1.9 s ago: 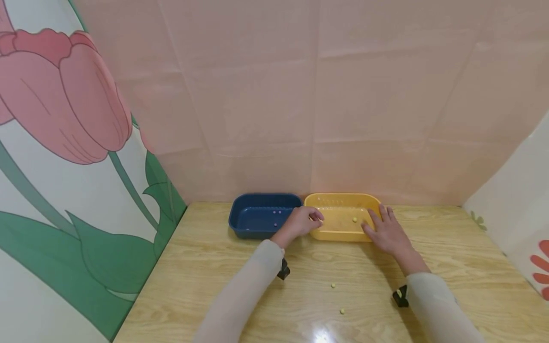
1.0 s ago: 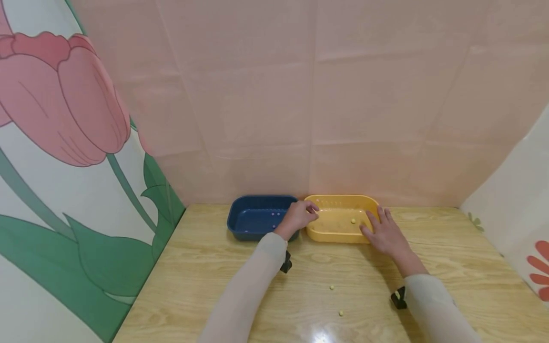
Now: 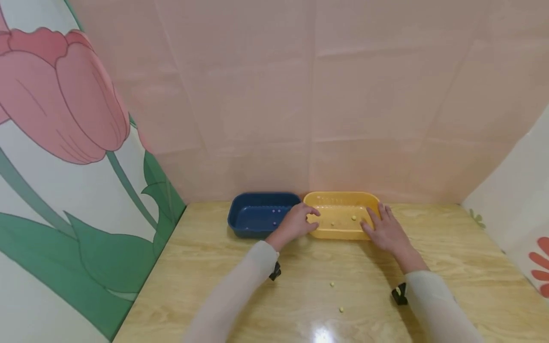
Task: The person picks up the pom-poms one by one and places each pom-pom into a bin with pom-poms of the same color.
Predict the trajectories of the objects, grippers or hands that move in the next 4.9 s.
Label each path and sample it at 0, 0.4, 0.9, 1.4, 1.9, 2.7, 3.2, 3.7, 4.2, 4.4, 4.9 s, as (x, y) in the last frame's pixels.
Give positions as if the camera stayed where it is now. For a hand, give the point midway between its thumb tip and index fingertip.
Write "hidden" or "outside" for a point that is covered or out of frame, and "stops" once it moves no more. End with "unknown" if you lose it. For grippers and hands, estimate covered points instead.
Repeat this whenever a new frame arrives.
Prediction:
small yellow pom-pom: (332, 283) (332, 283) (332, 283) (332, 283) (332, 283) (332, 283) (333, 283) (332, 277) (329, 263) (328, 254) (327, 238)
left hand: (330, 221) (332, 231) (342, 249) (345, 262) (345, 277) (345, 287) (345, 287) (342, 281) (339, 264) (339, 257) (339, 240)

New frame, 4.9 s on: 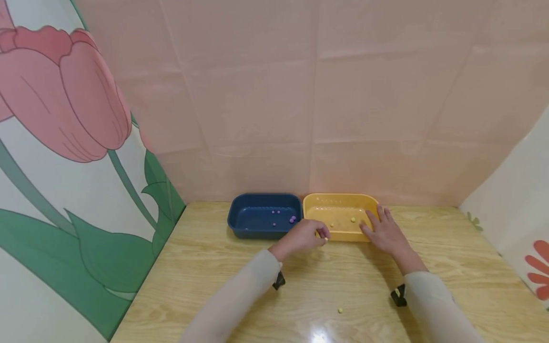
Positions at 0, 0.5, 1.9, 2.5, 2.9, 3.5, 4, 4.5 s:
small yellow pom-pom: (326, 239) (325, 226) (318, 218) stops
left hand: (338, 241) (335, 228) (328, 205) (332, 214) (332, 223) (340, 245) (348, 268) (349, 290)

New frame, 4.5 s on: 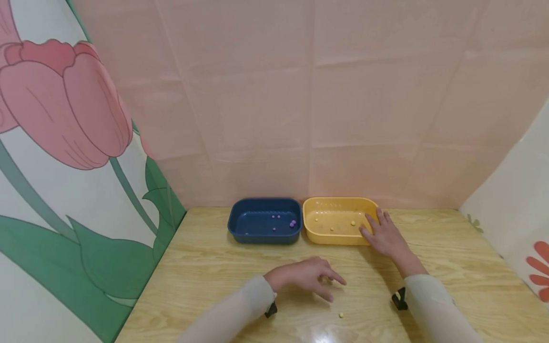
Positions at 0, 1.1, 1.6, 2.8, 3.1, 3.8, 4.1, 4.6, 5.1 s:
small yellow pom-pom: (341, 314) (341, 314) (342, 314) (333, 281) (330, 270) (327, 247) (327, 238) (325, 221) (326, 213)
left hand: (349, 293) (352, 315) (352, 317) (343, 283) (340, 272) (338, 249) (338, 240) (337, 222) (337, 215)

